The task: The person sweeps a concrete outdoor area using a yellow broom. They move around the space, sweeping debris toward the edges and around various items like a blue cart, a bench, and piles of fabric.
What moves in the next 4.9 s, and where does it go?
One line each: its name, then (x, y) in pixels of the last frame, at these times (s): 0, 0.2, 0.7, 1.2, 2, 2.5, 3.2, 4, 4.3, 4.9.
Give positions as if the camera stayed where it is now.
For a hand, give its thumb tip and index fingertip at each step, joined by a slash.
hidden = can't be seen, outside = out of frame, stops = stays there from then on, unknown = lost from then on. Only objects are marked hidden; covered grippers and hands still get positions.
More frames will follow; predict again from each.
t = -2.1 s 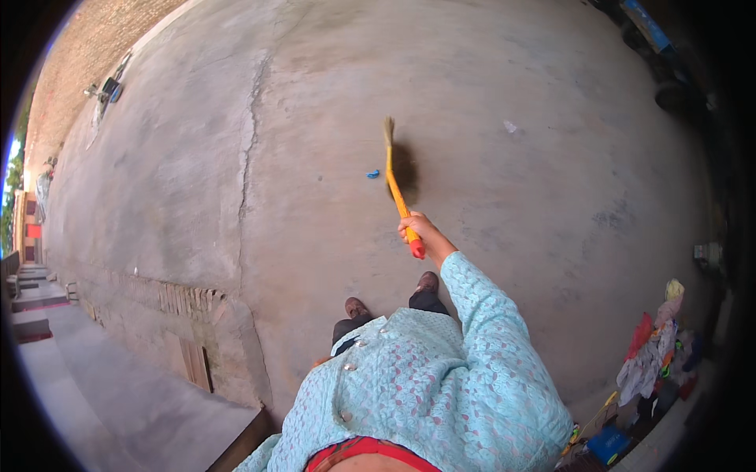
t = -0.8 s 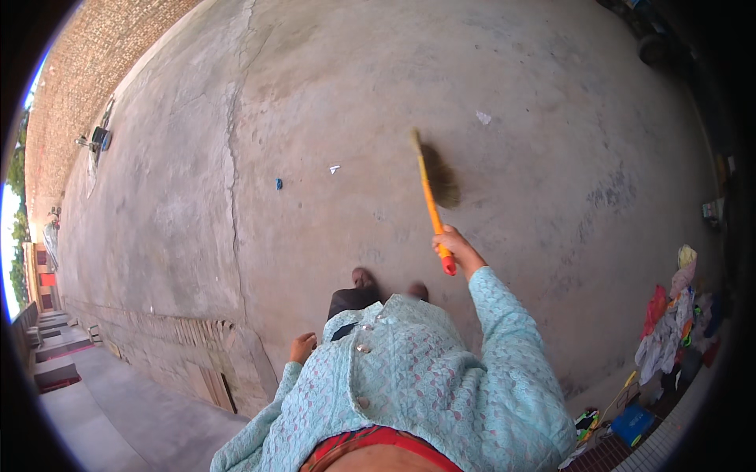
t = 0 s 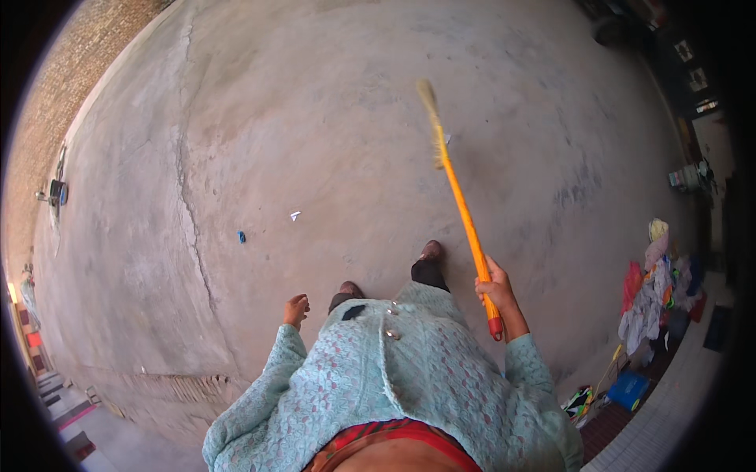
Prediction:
yellow-handled straw broom: (456, 189) (505, 178) (458, 144) (447, 83) (526, 101) (471, 62) (521, 41) (542, 78) (531, 68) (448, 40)
white paper scrap: (448, 138) (448, 138) (395, 113) (333, 90) (322, 82) stops
left hand: (306, 298)/(307, 295) (318, 295)/(319, 293) (333, 289)/(333, 290) (342, 196)/(342, 198) (364, 218)/(360, 221) (392, 175)/(388, 178) (438, 99)/(436, 104) (541, 93)/(543, 100) (510, 76)/(510, 80) (449, 70)/(447, 71)
right hand: (479, 286)/(482, 254) (509, 239)/(510, 226) (465, 179)/(464, 175) (501, 151)/(489, 132) (526, 129)/(527, 128) (501, 104)/(491, 99) (539, 79)/(534, 74) (536, 96)/(531, 98) (545, 110)/(540, 112) (536, 100)/(532, 102)

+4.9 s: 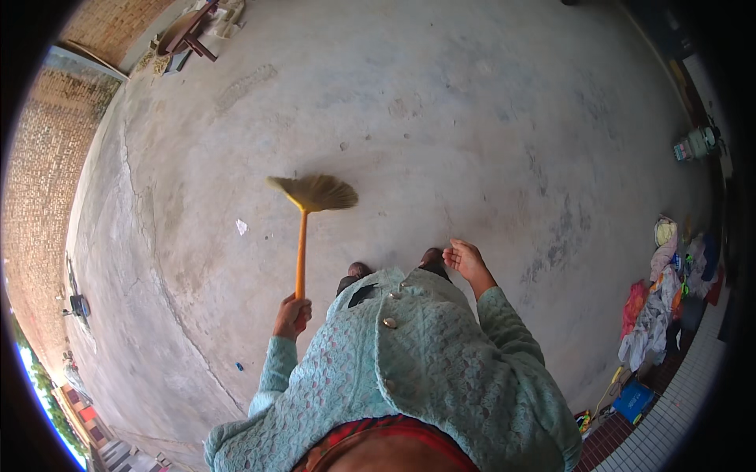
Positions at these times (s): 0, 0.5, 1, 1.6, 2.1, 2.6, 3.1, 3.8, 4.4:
yellow-handled straw broom: (304, 227) (388, 164) (463, 154) (336, 179) (326, 135) (429, 70) (372, 74) (390, 7) (399, 17)
left hand: (306, 302)/(307, 297) (346, 270)/(349, 253) (428, 195)/(428, 196) (330, 241)/(330, 240) (333, 225)/(331, 213) (413, 119)/(416, 118) (381, 117)/(379, 118) (398, 43)/(395, 44) (392, 43)/(393, 46)
right hand: (456, 242)/(452, 243) (481, 270)/(477, 269) (502, 294)/(497, 291) (521, 250)/(518, 252) (493, 165)/(488, 163) (534, 171)/(530, 172) (538, 107)/(535, 111) (502, 59)/(499, 64) (507, 48)/(504, 53)

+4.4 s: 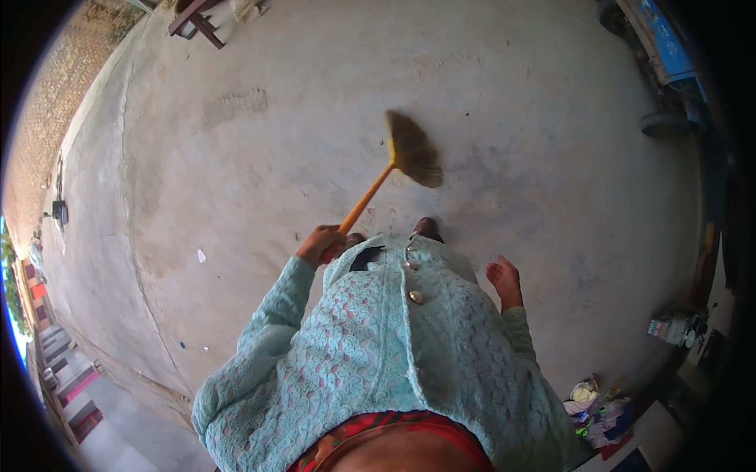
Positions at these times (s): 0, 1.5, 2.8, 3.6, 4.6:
yellow-handled straw broom: (384, 176) (421, 126) (329, 81) (302, 72) outside
left hand: (343, 237)/(347, 234) (416, 159)/(414, 161) (336, 155)/(335, 147) (316, 112)/(314, 112) outside/(391, 3)
right hand: (501, 258)/(496, 257) (502, 271)/(499, 274) (475, 102)/(469, 98) (492, 92)/(485, 93) outside

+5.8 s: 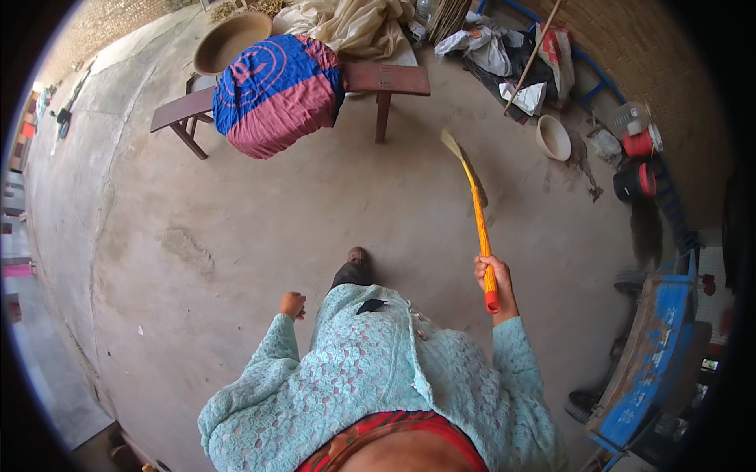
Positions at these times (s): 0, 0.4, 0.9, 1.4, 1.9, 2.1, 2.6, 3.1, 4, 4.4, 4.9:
yellow-handled straw broom: (477, 206) (484, 149) (489, 143) (491, 94) (479, 113) (473, 137) (431, 166) (366, 185) (276, 198) (225, 239) (154, 231)
left hand: (305, 298)/(306, 299) (313, 251)/(313, 248) (352, 309)/(349, 306) (372, 332)/(368, 330) (371, 331)/(368, 330) (368, 316)/(366, 314) (352, 319)/(349, 316) (362, 344)/(360, 341) (374, 357)/(371, 355) (363, 347)/(363, 344) (286, 349)/(288, 346)
right hand: (483, 259)/(482, 257) (485, 213)/(485, 216) (493, 205)/(495, 207) (492, 134)/(493, 136) (488, 151)/(488, 151) (494, 182)/(493, 181) (464, 199)/(466, 200) (379, 199)/(380, 198) (301, 174)/(303, 179) (221, 216)/(223, 220) (161, 200)/(163, 203)

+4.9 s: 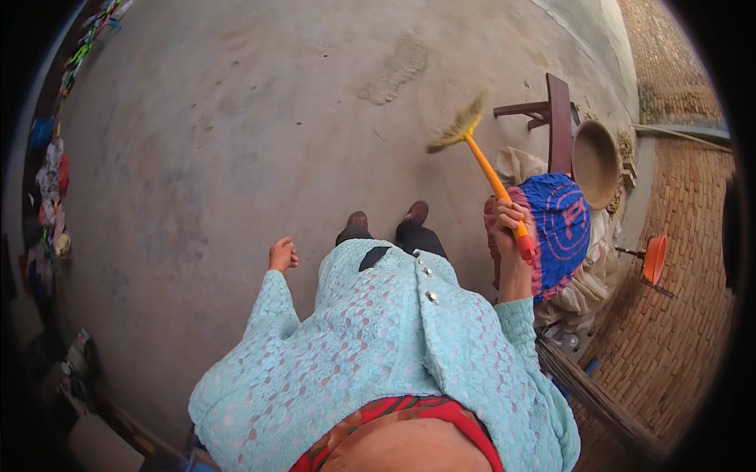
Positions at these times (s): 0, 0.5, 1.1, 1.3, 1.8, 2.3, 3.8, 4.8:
yellow-handled straw broom: (482, 159) (457, 119) (399, 129) (399, 150) (433, 59) (365, 35) outside outside
left hand: (292, 244)/(292, 239) (314, 273)/(311, 269) (328, 274)/(325, 271) (324, 272)/(320, 269) (339, 301)/(341, 299) (329, 252)/(325, 247) (320, 234)/(316, 233) (313, 221)/(311, 220)
right hand: (518, 204)/(513, 204) (488, 129)/(484, 128) (487, 152)/(471, 152) (464, 145)/(458, 150) (470, 75)/(470, 77) (470, 66)/(454, 65) outside outside

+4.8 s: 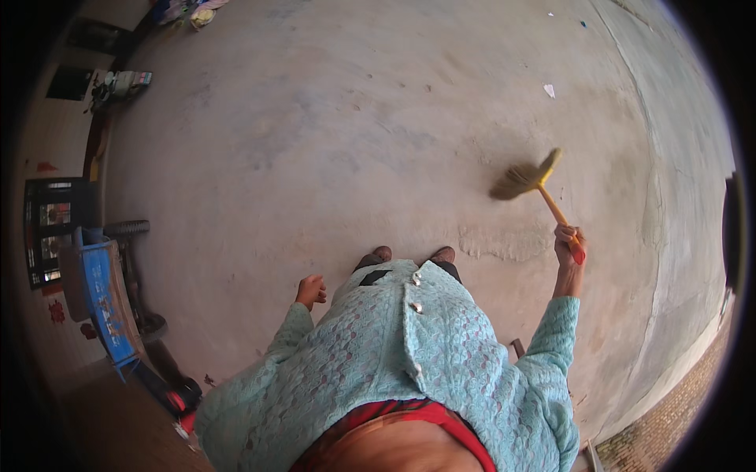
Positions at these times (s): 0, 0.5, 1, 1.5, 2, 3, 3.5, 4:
yellow-handled straw broom: (547, 197) (559, 142) (444, 64) (498, 88) (466, 35) (505, 77) (574, 76) (523, 35)
left hand: (320, 281)/(322, 276) (325, 290)/(325, 286) (349, 213)/(352, 214) (340, 197)/(344, 202) (362, 233)/(364, 235) (364, 197)/(364, 198) (369, 154)/(368, 156) (377, 152)/(374, 153)
right hand: (573, 229)/(568, 224) (572, 192)/(570, 186) (496, 91)/(485, 87) (548, 101)/(545, 101) (495, 73)/(484, 63) (552, 100)/(547, 100) (583, 102)/(581, 100) (557, 63)/(553, 62)

